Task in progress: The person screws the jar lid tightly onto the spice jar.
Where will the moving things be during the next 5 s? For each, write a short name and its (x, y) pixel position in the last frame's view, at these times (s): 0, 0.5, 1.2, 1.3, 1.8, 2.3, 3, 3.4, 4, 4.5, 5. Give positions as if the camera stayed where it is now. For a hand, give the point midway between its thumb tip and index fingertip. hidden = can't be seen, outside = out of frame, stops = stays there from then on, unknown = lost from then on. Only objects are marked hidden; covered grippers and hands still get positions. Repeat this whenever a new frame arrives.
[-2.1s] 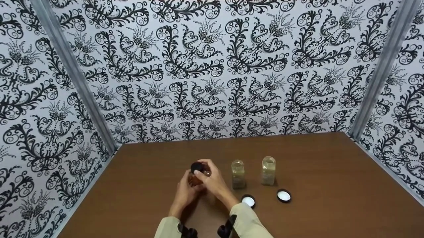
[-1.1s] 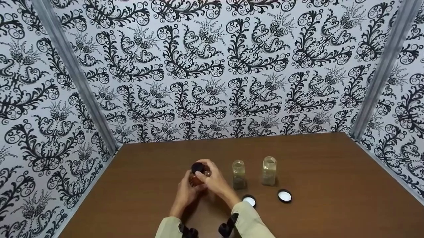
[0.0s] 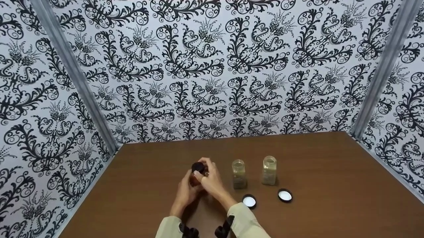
left hand: (203, 178) (203, 178) (203, 170) (202, 168) (204, 167) (217, 171) (234, 174) (238, 175) (240, 172) stops
right hand: (197, 169) (199, 168) (217, 162) (221, 162) (235, 171) (246, 182) (248, 194) (247, 198) (243, 202) (245, 206) (244, 196)

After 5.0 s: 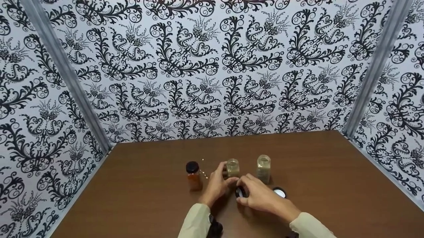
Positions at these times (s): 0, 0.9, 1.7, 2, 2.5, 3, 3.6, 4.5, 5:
black jar lid: (240, 192) (232, 167) (234, 161) stops
right hand: (238, 195) (230, 168) (235, 164) stops

